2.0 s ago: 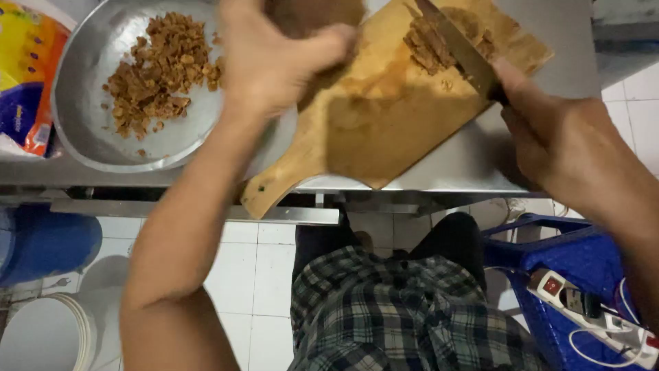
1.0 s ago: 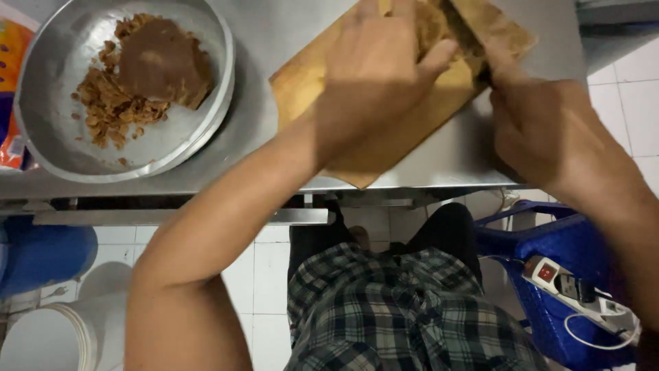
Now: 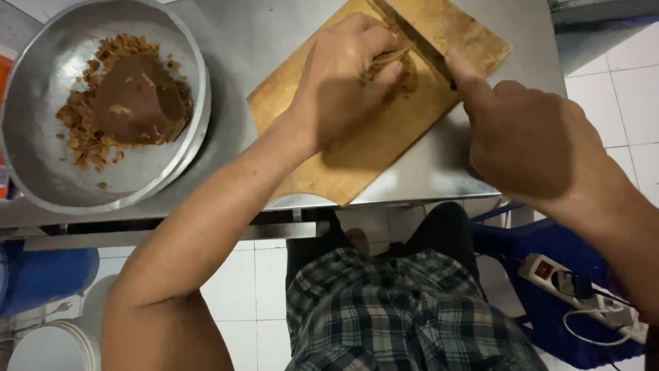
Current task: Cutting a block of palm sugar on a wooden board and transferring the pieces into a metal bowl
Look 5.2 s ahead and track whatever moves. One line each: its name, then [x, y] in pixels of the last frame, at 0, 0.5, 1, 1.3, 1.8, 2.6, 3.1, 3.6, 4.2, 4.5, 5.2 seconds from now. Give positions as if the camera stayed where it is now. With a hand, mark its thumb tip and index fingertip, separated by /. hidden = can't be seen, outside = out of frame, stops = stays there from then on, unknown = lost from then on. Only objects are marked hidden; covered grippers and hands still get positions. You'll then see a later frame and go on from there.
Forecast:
black-handled kitchen knife: [430, 56] [441, 49] [419, 55] [414, 58] [415, 51] [421, 49] [397, 64] [388, 68] [383, 69] [377, 65] [387, 74]
pile of palm sugar shavings: [391, 64] [392, 64] [393, 61] [391, 60] [391, 62] [396, 59] [388, 48] [383, 49] [380, 52] [377, 50] [383, 51]
left hand: [393, 69]/[407, 78] [401, 83]/[394, 54] [402, 76]/[401, 72] [384, 71]/[407, 74] [377, 86]/[375, 73] [388, 95]/[379, 63] [379, 90]/[397, 69] [372, 85]/[369, 82] [358, 81]/[355, 92] [358, 85]/[360, 90] [353, 91]/[356, 96]
right hand: [489, 127]/[455, 53] [485, 94]/[460, 53] [467, 105]/[428, 53] [479, 131]/[429, 57] [452, 92]/[413, 39] [455, 92]/[429, 43] [444, 127]/[410, 68] [444, 150]/[412, 73] [448, 158]/[410, 76] [434, 115]/[413, 81] [456, 136]/[411, 71]

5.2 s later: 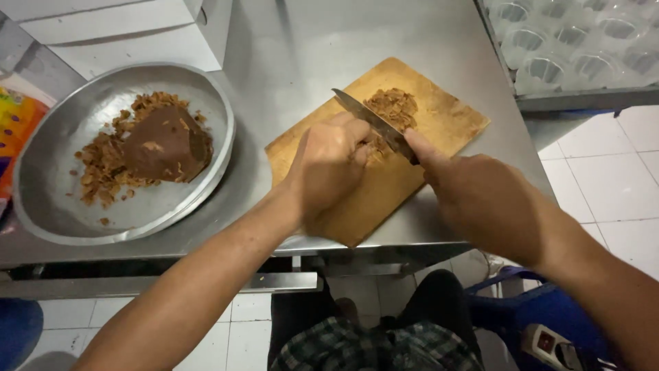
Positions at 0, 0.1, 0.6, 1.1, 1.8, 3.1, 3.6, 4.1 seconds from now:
black-handled kitchen knife: [390, 135] [389, 134] [384, 134] [384, 141] [419, 129] [446, 112] [469, 112] [286, 81]
wooden cutting board: [367, 157] [367, 157] [367, 157] [367, 157] [367, 157] [362, 157] [365, 163] [111, 201]
pile of palm sugar shavings: [388, 115] [389, 115] [388, 115] [389, 113] [379, 123] [379, 123] [379, 123] [158, 98]
left hand: [360, 148]/[363, 152] [357, 146]/[355, 154] [363, 145]/[368, 153] [367, 145]/[358, 153] [275, 91]/[274, 87] [313, 240]/[294, 180] [270, 273]/[277, 209] outside
right hand: [453, 189]/[410, 134] [454, 205]/[407, 138] [447, 192]/[406, 137] [446, 194]/[401, 138] [457, 162]/[428, 121] [480, 149]/[462, 107] [508, 150]/[487, 99] [356, 123]/[299, 51]

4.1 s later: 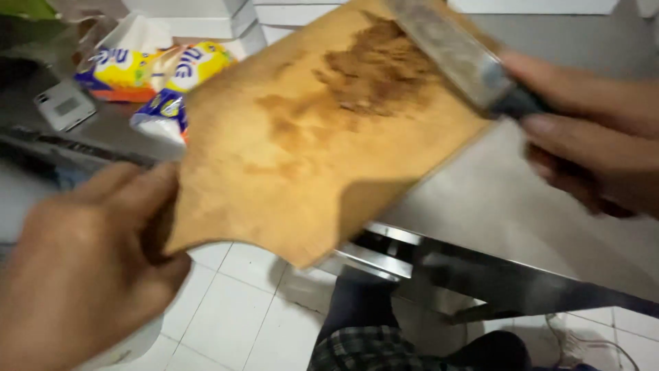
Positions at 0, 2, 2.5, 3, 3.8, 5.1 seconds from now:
black-handled kitchen knife: [479, 80] [365, 88] [423, 52] [473, 92] [383, 130] [573, 185]
wooden cutting board: [319, 134] hidden [263, 137] [476, 167] [540, 182] [540, 182]
pile of palm sugar shavings: [379, 70] [364, 99] stops
right hand: [537, 127]/[497, 59] [386, 102]/[363, 84] [450, 94]/[434, 43] [502, 141]/[493, 93] [399, 148]/[412, 166] [617, 217]/[601, 244]

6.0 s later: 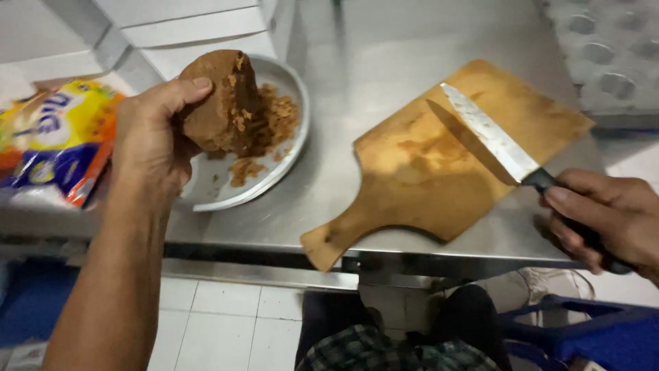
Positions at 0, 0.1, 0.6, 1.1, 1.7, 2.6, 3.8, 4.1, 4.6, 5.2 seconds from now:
black-handled kitchen knife: [515, 162] [519, 160] [524, 155] [521, 149] [499, 139] [494, 141] [506, 142] [499, 150] [489, 154] [502, 149]
brown palm sugar block: [218, 102] [265, 92] [467, 120] [470, 133] [460, 121] [453, 128] [459, 140] [465, 145] [461, 147] [459, 147]
left hand: [204, 89]/[203, 86] [251, 84]/[246, 76] [461, 148]/[454, 92] [502, 116]/[458, 105] [481, 117]/[463, 93] [473, 119]/[458, 111] [481, 109]/[447, 86] [473, 114]/[458, 115] [469, 116]/[447, 113] [464, 111]/[450, 121]
right hand: [551, 191]/[548, 214] [545, 195]/[565, 226] [552, 195]/[545, 205] [549, 185]/[529, 138] [526, 206]/[515, 140] [518, 193]/[498, 129] [527, 177]/[500, 120] [512, 190]/[501, 126] [494, 171]/[474, 116] [517, 192]/[501, 127]

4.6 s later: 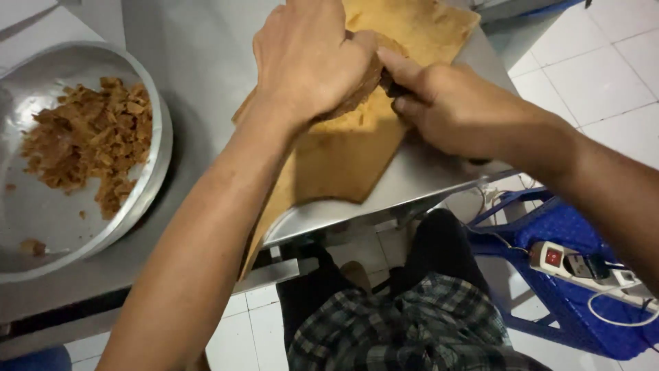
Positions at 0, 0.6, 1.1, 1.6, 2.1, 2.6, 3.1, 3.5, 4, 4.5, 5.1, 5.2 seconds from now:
black-handled kitchen knife: [388, 82] [394, 73] [384, 85] [389, 72] [372, 89] [397, 76] [386, 87] [377, 90] [394, 96] [379, 83] [391, 61] [408, 52]
brown palm sugar block: [352, 85] [351, 85] [353, 81] [344, 84] [340, 94] [354, 86] [353, 88] [348, 90] [327, 94] [252, 63] [41, 157] [54, 158]
left hand: [354, 43]/[331, 47] [346, 39]/[339, 55] [348, 40]/[343, 70] [339, 51]/[348, 66] [341, 60]/[324, 53] [342, 38]/[343, 49] [353, 48]/[336, 55] [349, 46]/[349, 59] [381, 74]/[355, 52] [260, 10]/[225, 4] [55, 108]/outside [81, 110]/[6, 102]
right hand: [398, 101]/[360, 41] [422, 119]/[386, 47] [392, 103]/[362, 69] [408, 109]/[373, 38] [383, 112]/[354, 60] [425, 112]/[379, 35] [390, 114]/[354, 40] [400, 113]/[362, 48] [410, 109]/[389, 111] [412, 108]/[384, 59] [426, 91]/[391, 36] [447, 84]/[413, 24]

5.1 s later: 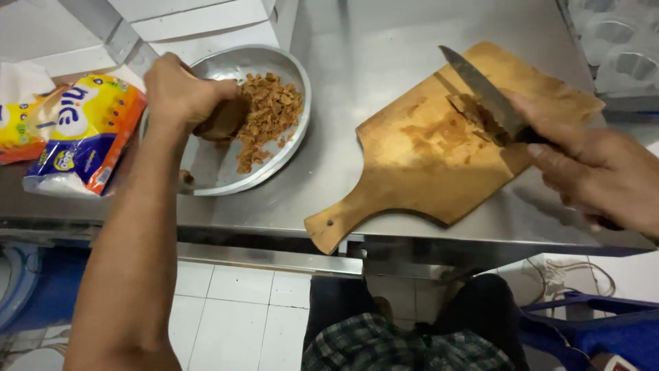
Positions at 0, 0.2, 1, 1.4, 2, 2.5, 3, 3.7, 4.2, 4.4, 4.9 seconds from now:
black-handled kitchen knife: [508, 117] [525, 114] [557, 109] [543, 113] [533, 115] [527, 112] [523, 112] [510, 123] [519, 110] [496, 123] [494, 123]
pile of palm sugar shavings: [480, 116] [480, 116] [527, 110] [504, 104] [502, 109] [499, 110] [497, 116] [492, 125] [492, 124] [483, 121] [478, 125]
left hand: [234, 83]/[195, 84] [250, 89]/[205, 71] [514, 120]/[518, 111] [497, 114]/[486, 103] [488, 111]/[486, 110] [481, 110]/[480, 114] [473, 111]/[471, 115] [468, 110]/[474, 116] [460, 111]/[464, 114] [474, 132]/[463, 123] [439, 129]/[448, 121]
right hand: [535, 150]/[514, 97] [557, 151]/[537, 93] [578, 149]/[567, 94] [575, 151]/[553, 99] [561, 158]/[534, 122] [552, 154]/[531, 99] [544, 151]/[525, 111] [533, 160]/[515, 111] [543, 145]/[521, 94] [523, 161]/[502, 106] [516, 161]/[499, 110]

